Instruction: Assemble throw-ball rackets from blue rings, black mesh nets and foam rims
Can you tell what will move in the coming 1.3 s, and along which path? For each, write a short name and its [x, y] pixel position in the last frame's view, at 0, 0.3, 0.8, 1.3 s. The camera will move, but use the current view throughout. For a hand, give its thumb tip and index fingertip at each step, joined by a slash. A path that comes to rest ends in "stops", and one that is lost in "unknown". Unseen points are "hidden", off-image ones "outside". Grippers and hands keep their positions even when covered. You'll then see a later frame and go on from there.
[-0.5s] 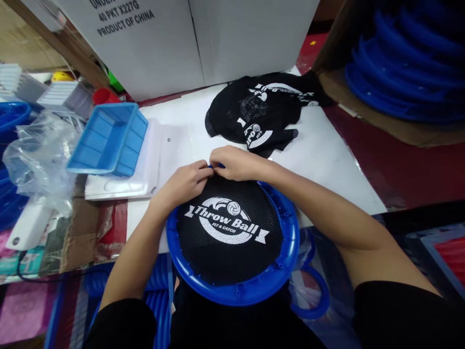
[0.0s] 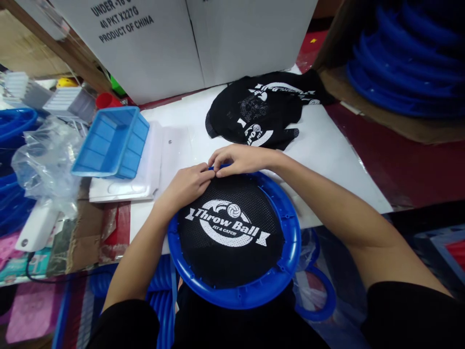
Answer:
left hand: [208, 177]/[211, 181] [209, 177]/[210, 182] [204, 178]/[210, 182] [205, 177]/[201, 181]
right hand: [218, 176]/[216, 178] [215, 176]/[211, 181] [214, 187]/[211, 188] [229, 161]/[239, 161]

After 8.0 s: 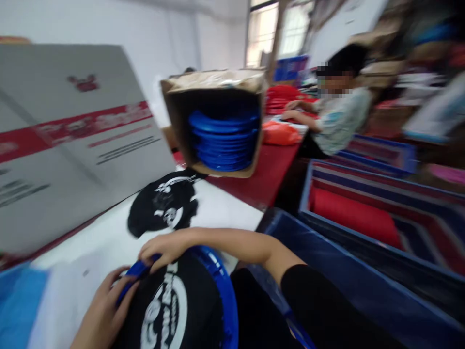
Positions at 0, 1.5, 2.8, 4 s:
blue ring with black mesh net: [173, 310] [179, 335] [179, 334] [167, 316]
left hand: [138, 279]/[140, 275] [132, 273]/[136, 278] [132, 274]/[139, 272] [117, 287]/[127, 269]
right hand: [143, 275]/[151, 270] [145, 261]/[146, 266] [144, 262]/[147, 266] [152, 274]/[149, 269]

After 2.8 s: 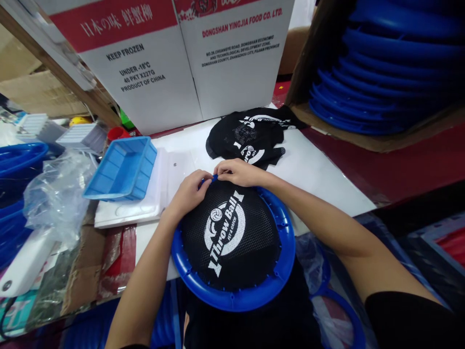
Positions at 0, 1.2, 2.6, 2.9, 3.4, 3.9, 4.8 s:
blue ring with black mesh net: [232, 239] [226, 223] [231, 235] [231, 234] [231, 235] [225, 231] [228, 236]
left hand: [209, 180]/[213, 182] [197, 183]/[204, 175] [211, 180]/[212, 178] [210, 179]/[211, 176] [208, 181]/[213, 180] [193, 183]/[200, 180] [212, 195]/[210, 184]
right hand: [218, 177]/[219, 181] [223, 189]/[221, 184] [215, 178]/[216, 182] [215, 176]/[217, 180] [215, 176]/[215, 180] [229, 194]/[237, 191] [226, 185]/[228, 189]

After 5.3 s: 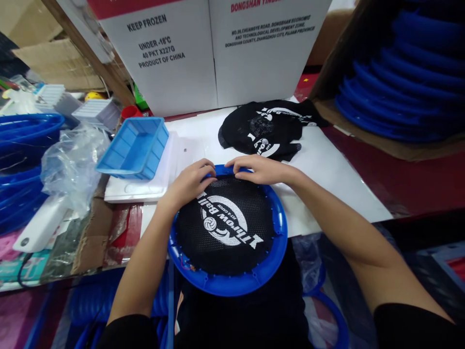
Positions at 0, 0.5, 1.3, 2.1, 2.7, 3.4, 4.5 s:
left hand: [215, 178]/[216, 180] [213, 173]/[215, 175] [215, 184]/[212, 183] [208, 170]/[210, 171] [207, 169]/[208, 163] [215, 170]/[218, 170] [215, 167]/[216, 172]
right hand: [237, 178]/[238, 180] [237, 171]/[240, 175] [233, 167]/[234, 171] [227, 166]/[227, 172] [226, 165]/[225, 170] [222, 165]/[218, 170] [222, 165]/[223, 171]

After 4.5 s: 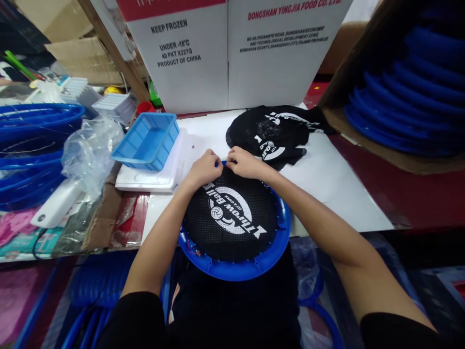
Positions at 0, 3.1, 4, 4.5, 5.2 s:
blue ring with black mesh net: [233, 220] hidden [244, 228] [225, 281] [198, 318]
blue foam rim: hidden [282, 201] [256, 212] [199, 256] outside
right hand: [227, 162]/[228, 168] outside/[420, 275] [323, 268]/[298, 246] outside/[243, 286] outside

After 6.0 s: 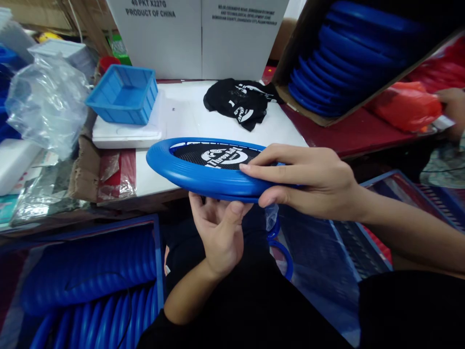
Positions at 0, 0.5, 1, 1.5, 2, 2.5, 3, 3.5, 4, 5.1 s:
blue ring with black mesh net: [220, 169] [222, 168] [224, 165] [226, 165] [231, 168] [230, 171] [226, 171] [221, 179] [218, 177] [215, 175]
blue foam rim: [219, 166] [222, 162] [225, 162] [228, 163] [233, 167] [231, 172] [226, 171] [221, 179] [217, 176] [215, 175]
left hand: [240, 200]/[204, 172] [241, 195]/[203, 165] [243, 195]/[210, 171] [244, 197]/[213, 172] [235, 206]/[223, 190] [218, 208]/[217, 205] [216, 207]/[209, 210] [206, 209]/[196, 207] [202, 208]/[193, 206] [198, 205]/[187, 204]
right hand: [258, 204]/[235, 177] [260, 192]/[236, 166] [258, 200]/[241, 170] [261, 202]/[241, 175] [249, 216]/[235, 192] [230, 225]/[224, 210] [237, 215]/[236, 202] [264, 197]/[259, 193] [263, 195]/[260, 185] [257, 198]/[254, 198]

